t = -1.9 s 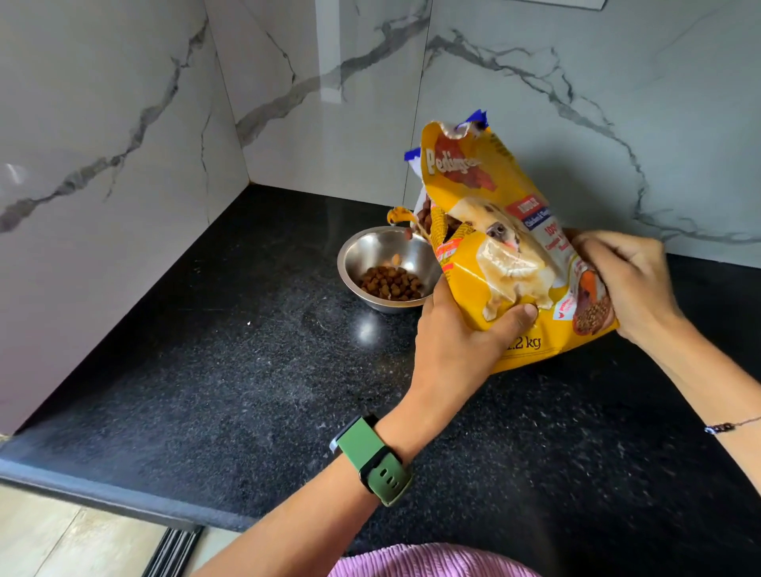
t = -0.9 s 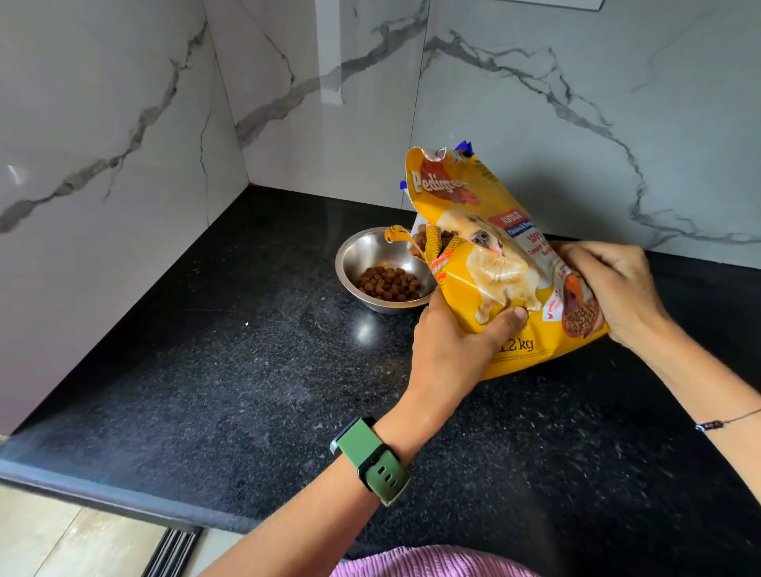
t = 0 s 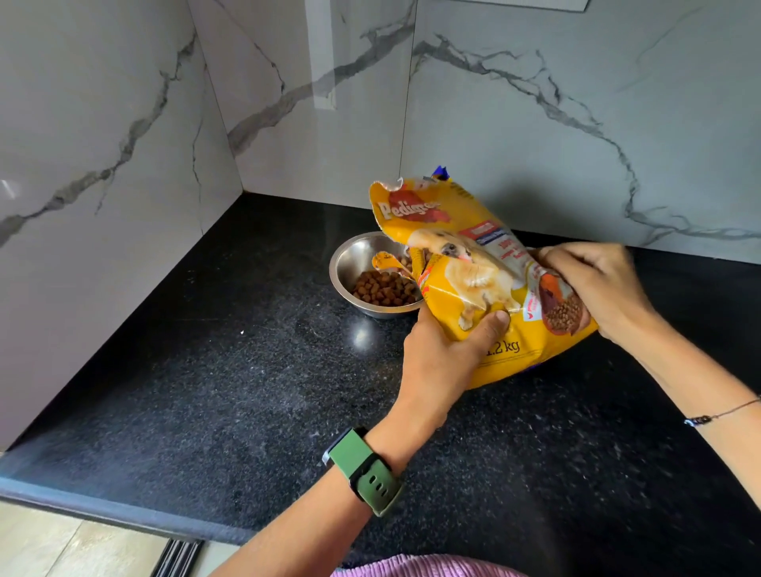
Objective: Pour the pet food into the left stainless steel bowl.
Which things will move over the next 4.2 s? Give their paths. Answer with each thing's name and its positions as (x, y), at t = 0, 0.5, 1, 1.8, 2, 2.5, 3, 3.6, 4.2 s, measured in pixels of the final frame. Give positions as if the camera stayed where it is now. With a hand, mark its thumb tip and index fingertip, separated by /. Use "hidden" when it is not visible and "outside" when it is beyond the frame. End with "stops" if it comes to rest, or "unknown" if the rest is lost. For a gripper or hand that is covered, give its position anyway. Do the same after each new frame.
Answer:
yellow Pedigree pet food bag: (485, 278) (489, 261) (493, 250) (486, 274) (489, 273) stops
left hand: (517, 317)/(467, 290) (518, 312)/(465, 279) (523, 312)/(468, 274) (515, 310)/(466, 287) (512, 317)/(467, 290) (511, 313)/(469, 286) stops
right hand: (541, 246)/(526, 253) (554, 237)/(539, 235) (564, 234)/(542, 241) (540, 241)/(526, 253) (551, 247)/(529, 255) (552, 248)/(536, 244) (557, 240)/(540, 238) (559, 238)/(542, 241) (561, 243)/(537, 246)

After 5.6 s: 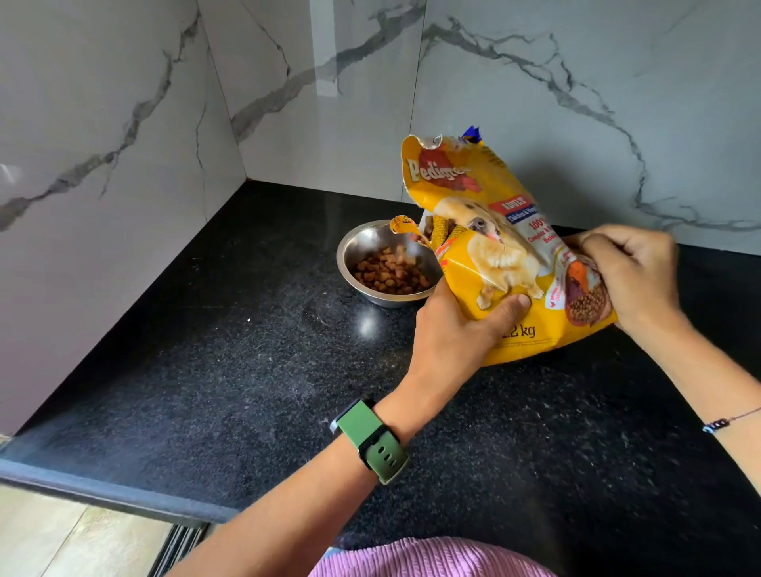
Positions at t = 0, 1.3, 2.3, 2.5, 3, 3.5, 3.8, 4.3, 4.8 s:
yellow Pedigree pet food bag: (502, 250) (504, 248) (501, 234) (499, 244) (500, 239) (502, 233) (498, 250) stops
left hand: (524, 299)/(486, 268) (530, 297)/(488, 270) (534, 286)/(485, 260) (530, 292)/(484, 266) (532, 282)/(487, 258) (533, 283)/(486, 256) (525, 296)/(482, 270) (525, 294)/(483, 269) (515, 332)/(467, 274)
right hand: (584, 232)/(560, 229) (586, 236)/(564, 235) (587, 217)/(564, 223) (580, 227)/(563, 234) (585, 220)/(571, 211) (593, 216)/(569, 218) (583, 235)/(562, 235) (582, 235)/(562, 240) (553, 253)/(542, 244)

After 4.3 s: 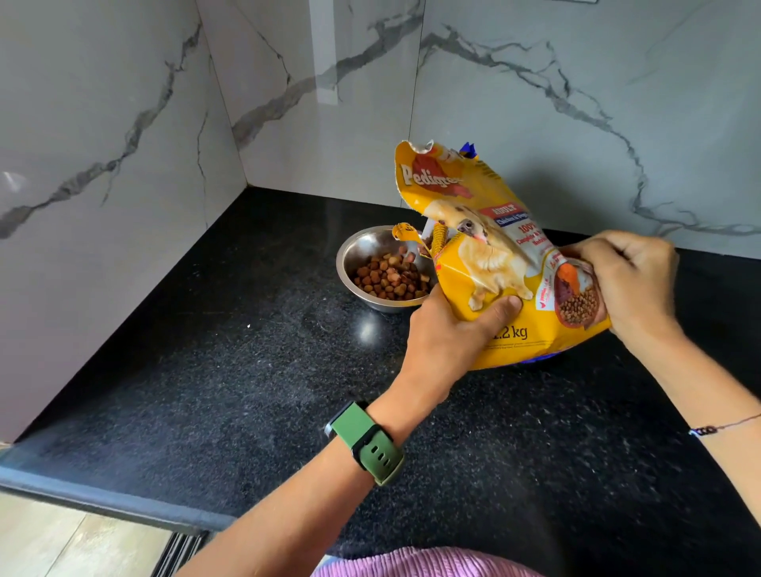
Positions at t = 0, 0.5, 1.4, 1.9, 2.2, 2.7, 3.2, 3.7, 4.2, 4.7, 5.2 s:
yellow Pedigree pet food bag: (497, 256) (499, 259) (523, 260) (527, 274) (518, 294) (484, 296) (485, 289) (499, 320) (492, 333) (496, 343) (493, 333)
left hand: (523, 300)/(481, 274) (513, 338)/(466, 280) (483, 358)/(457, 278) (487, 362)/(464, 288) (472, 365)/(468, 299) (454, 360)/(444, 311) (515, 355)/(446, 280) (498, 303)/(435, 232) (454, 278)/(439, 242) (462, 294)/(449, 274) (418, 272)/(433, 288)
right hand: (580, 241)/(560, 246) (552, 259)/(540, 250) (554, 272)/(541, 274) (579, 270)/(563, 276) (586, 270)/(564, 271) (544, 292)/(529, 269) (513, 251)/(503, 234) (548, 255)/(538, 247) (544, 276)/(530, 269) (529, 350)/(530, 286) (511, 314)/(539, 280)

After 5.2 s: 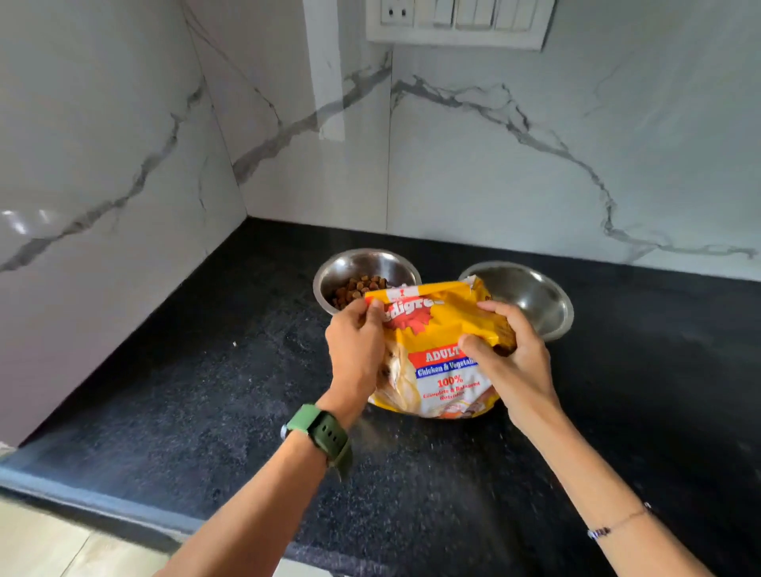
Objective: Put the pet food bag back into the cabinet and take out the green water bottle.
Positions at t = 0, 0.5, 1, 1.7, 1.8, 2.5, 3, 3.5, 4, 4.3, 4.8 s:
yellow Pedigree pet food bag: (438, 350) outside hidden outside outside outside outside hidden hidden hidden hidden
left hand: (377, 296)/(391, 310) outside unknown
right hand: (456, 332)/(478, 301) outside unknown

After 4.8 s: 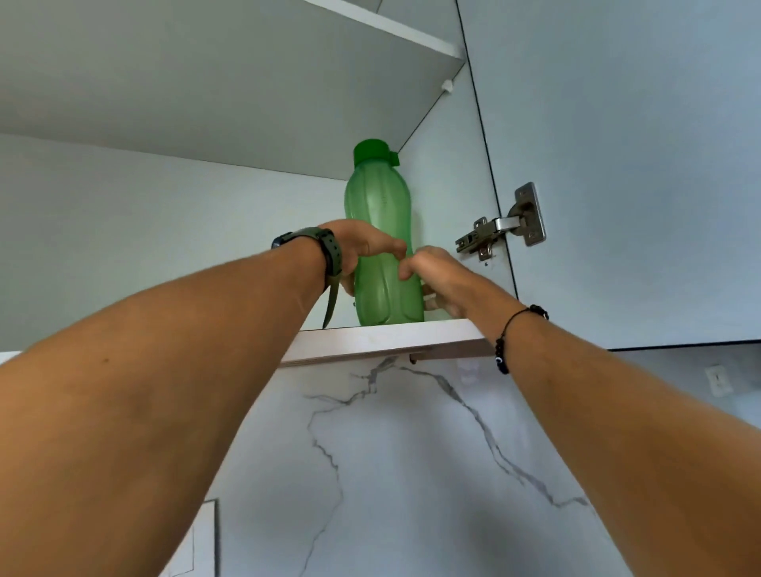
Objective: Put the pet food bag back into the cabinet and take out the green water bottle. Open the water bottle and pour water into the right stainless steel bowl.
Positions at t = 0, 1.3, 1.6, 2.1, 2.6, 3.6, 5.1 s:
green plastic water bottle: (383, 242) outside hidden hidden hidden hidden hidden
green bottle cap: (373, 153) outside outside hidden hidden outside hidden

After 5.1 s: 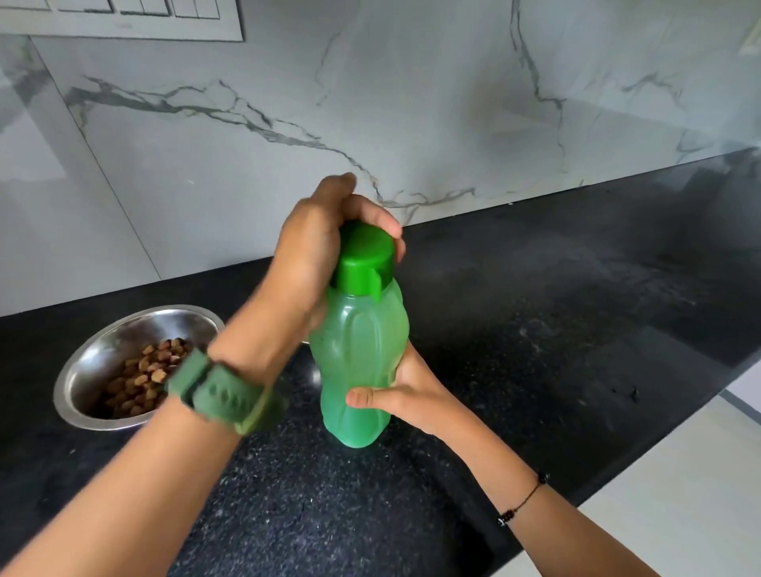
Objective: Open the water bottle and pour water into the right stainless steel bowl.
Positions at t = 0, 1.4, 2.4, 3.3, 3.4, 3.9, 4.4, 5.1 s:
green plastic water bottle: (359, 353) (373, 351) (360, 342) (405, 319) (408, 320) (429, 323) (434, 313) (438, 307)
green bottle cap: (363, 258) (370, 252) (276, 386) (290, 413) stops
left hand: (354, 177)/(404, 231) (361, 233)/(356, 204) (286, 342)/(261, 377) (292, 320)/(288, 347) (297, 323)/(297, 341) (286, 332)/(283, 331) stops
right hand: (339, 405)/(353, 334) (334, 403)/(354, 329) (341, 393)/(356, 325) (397, 355)/(403, 293) (401, 354)/(405, 293) (416, 351)/(423, 299) (420, 342)/(426, 291) (424, 335)/(428, 285)

